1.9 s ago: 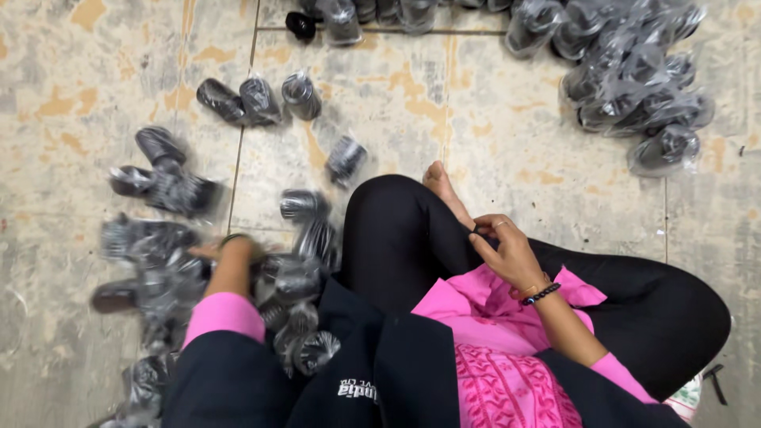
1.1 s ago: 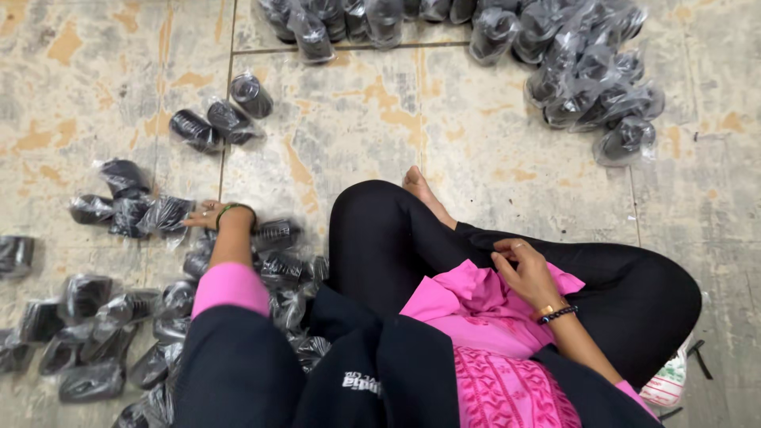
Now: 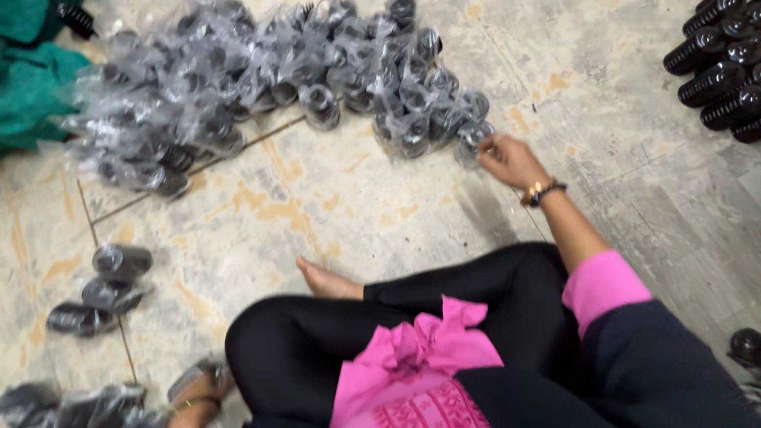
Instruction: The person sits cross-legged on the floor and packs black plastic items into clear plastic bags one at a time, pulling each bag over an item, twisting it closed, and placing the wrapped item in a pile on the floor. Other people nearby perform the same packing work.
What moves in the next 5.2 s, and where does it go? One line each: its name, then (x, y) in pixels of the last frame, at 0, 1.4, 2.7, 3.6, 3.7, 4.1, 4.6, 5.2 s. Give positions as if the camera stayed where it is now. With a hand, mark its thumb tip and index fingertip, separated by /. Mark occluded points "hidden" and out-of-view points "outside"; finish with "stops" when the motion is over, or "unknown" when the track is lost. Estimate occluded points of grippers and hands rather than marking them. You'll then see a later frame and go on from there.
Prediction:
black ribbed plastic item in clear bag: hidden hidden (331, 92) (378, 205) (378, 244) (402, 334) (421, 385) (421, 396)
bunch of black items in open bags: (422, 101) (402, 129) (431, 181) stops
left hand: (224, 362)/(211, 357) (370, 83)/(369, 75) (286, 176)/(282, 181) (388, 234)/(365, 187) (393, 246)/(379, 204) (410, 350)/(402, 287) (439, 399)/(406, 335) (401, 406)/(391, 401)
right hand: (477, 157)/(481, 148) (405, 54)/(390, 62) (350, 115)/(317, 70) (368, 248)/(371, 182) (378, 289)/(374, 223) (412, 341)/(401, 299) (436, 417)/(424, 383) (426, 392)/(418, 367)

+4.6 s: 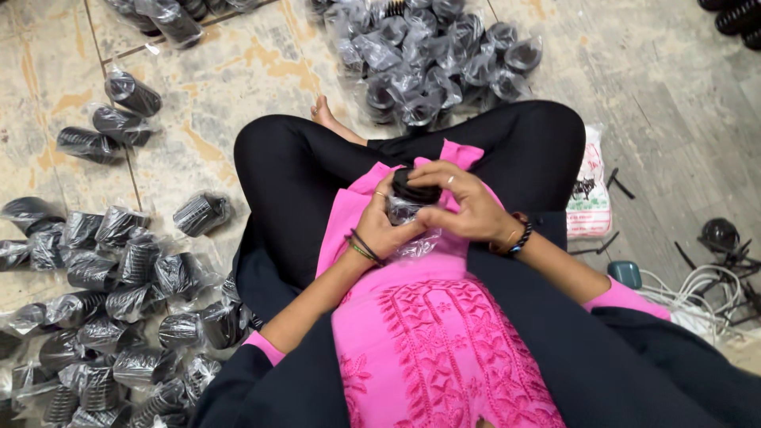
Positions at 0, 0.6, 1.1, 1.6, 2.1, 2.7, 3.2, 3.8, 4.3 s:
black ribbed plastic item in clear bag: (411, 200) (410, 216) (400, 218) (389, 186) (394, 186) (400, 184) (398, 182) (405, 185) (410, 191)
left hand: (425, 222)/(401, 169) (391, 220)/(383, 215) (381, 206)/(377, 200) (364, 170)/(354, 150) (382, 160)/(378, 165) (392, 162)/(382, 160) (378, 154)/(374, 156) (374, 180)/(375, 172) (381, 199)/(375, 189)
right hand: (423, 214)/(416, 185) (415, 212)/(409, 198) (401, 249)/(386, 216) (387, 205)/(378, 169) (390, 209)/(383, 172) (393, 205)/(397, 164) (388, 205)/(385, 188) (443, 184)/(448, 176) (452, 184)/(457, 177)

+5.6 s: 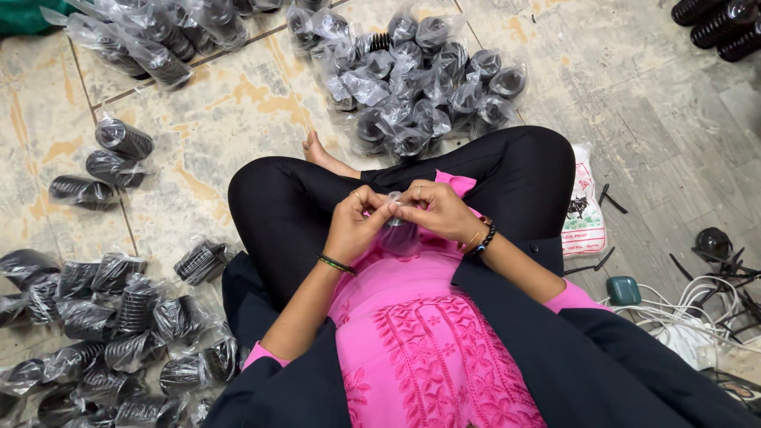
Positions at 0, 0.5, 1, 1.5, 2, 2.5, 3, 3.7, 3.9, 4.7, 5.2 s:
black ribbed plastic item in clear bag: (398, 231) (392, 220) (396, 204) (389, 190) (387, 193) (395, 232) (380, 200) (376, 199) (380, 215) (375, 186) (186, 257)
left hand: (395, 203)/(383, 212) (391, 211)/(383, 211) (394, 203)/(383, 206) (375, 195)/(365, 198) (373, 197)/(365, 199) (399, 208)/(402, 207) (382, 201)/(378, 196) (375, 195)/(371, 194) (378, 203)/(376, 202) (372, 187)/(378, 188) (166, 267)/(161, 271)
right hand: (398, 214)/(397, 206) (402, 218)/(400, 213) (405, 204)/(406, 196) (409, 183)/(414, 183) (407, 187)/(415, 186) (405, 192)/(408, 193) (391, 204)/(395, 199) (386, 203)/(391, 197) (385, 209)/(385, 203) (383, 197)/(386, 188) (405, 171)/(417, 160)

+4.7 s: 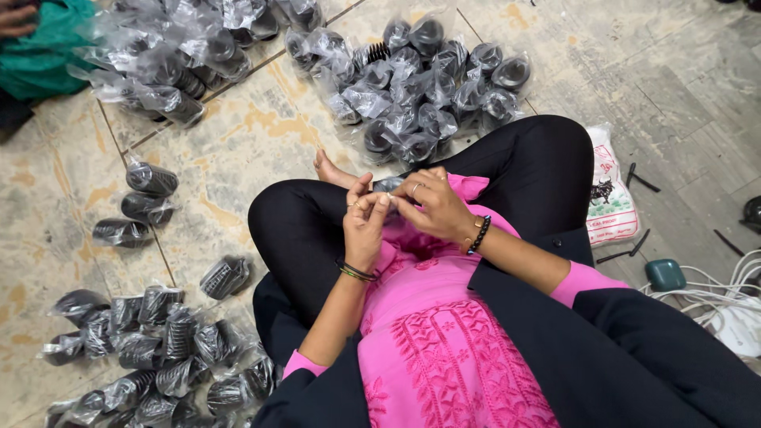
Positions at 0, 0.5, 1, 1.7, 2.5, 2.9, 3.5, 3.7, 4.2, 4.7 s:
black ribbed plastic item in clear bag: (388, 196) (216, 286) (228, 267) stops
black ribbed plastic item in clear bag: (417, 149) (417, 149) (407, 148) (412, 167) (421, 201) (421, 211) (409, 239) (405, 220) stops
left hand: (384, 198)/(390, 198) (198, 298)/(194, 302) (409, 166)/(408, 162) (383, 156)/(387, 157) (388, 198)/(385, 201) (398, 228)/(390, 216) (378, 185)/(376, 182) (384, 216)/(383, 210) (387, 197)/(384, 198) (381, 209)/(375, 207)
right hand: (395, 207)/(397, 198) (417, 177)/(428, 164) (394, 157)/(402, 151) (425, 190)/(416, 144) (436, 177)/(402, 167) (432, 211)/(403, 182) (418, 261)/(399, 223) (416, 243)/(398, 192) (411, 237)/(395, 210) (430, 216)/(430, 209)

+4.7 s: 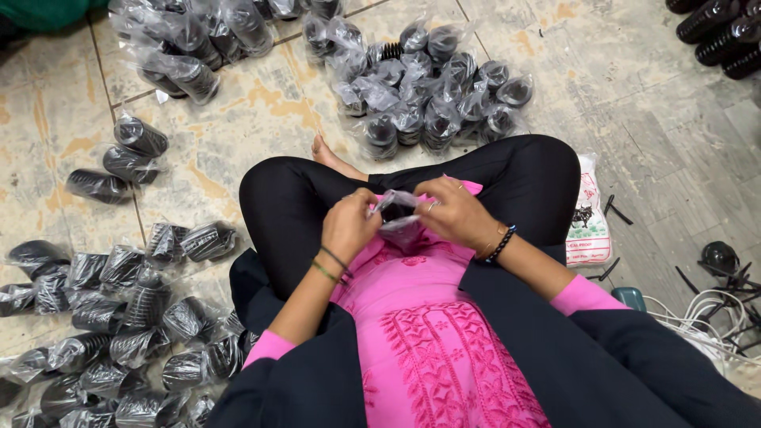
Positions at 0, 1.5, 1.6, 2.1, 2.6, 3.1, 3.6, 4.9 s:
black ribbed plastic item in clear bag: (398, 216) (381, 202) (384, 217) (402, 212) (404, 229) (395, 229) (383, 198) (387, 197)
left hand: (374, 207)/(368, 203) (369, 179)/(365, 194) (376, 179)/(377, 188) (410, 220)/(397, 222) (392, 207)/(382, 214) (393, 205)/(382, 210) (395, 205)/(387, 210) (383, 201)/(381, 204)
right hand: (421, 220)/(423, 212) (423, 208)/(420, 202) (413, 234)/(404, 227) (408, 206)/(407, 202) (401, 209)/(398, 204) (400, 218)/(399, 212) (403, 206)/(402, 196) (407, 197)/(411, 194)

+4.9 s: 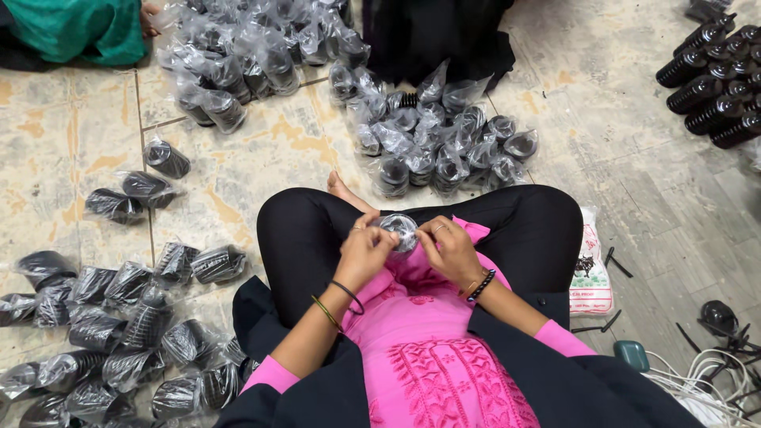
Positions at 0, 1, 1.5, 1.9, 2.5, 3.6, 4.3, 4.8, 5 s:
black ribbed plastic item in clear bag: (398, 233) (406, 239) (405, 260) (411, 261) (400, 230) hidden hidden hidden hidden
black ribbed plastic item in clear bag: (404, 100) (404, 100) (404, 100) (404, 100) (404, 100) hidden (408, 107) (406, 75) (402, 138)
left hand: (393, 237)/(391, 239) (409, 241)/(409, 235) (404, 246)/(403, 245) (407, 244)/(407, 239) (396, 231)/(392, 231) (357, 160)/(353, 159) (373, 181)/(368, 181) (363, 162)/(364, 165) (371, 157)/(379, 158)
right hand: (418, 235)/(423, 233) (415, 243)/(411, 234) (415, 254)/(415, 247) (416, 243)/(418, 239) (407, 230)/(414, 229) (391, 99)/(410, 79) (396, 130)/(401, 104) (417, 83)/(414, 82) (417, 139)/(412, 129)

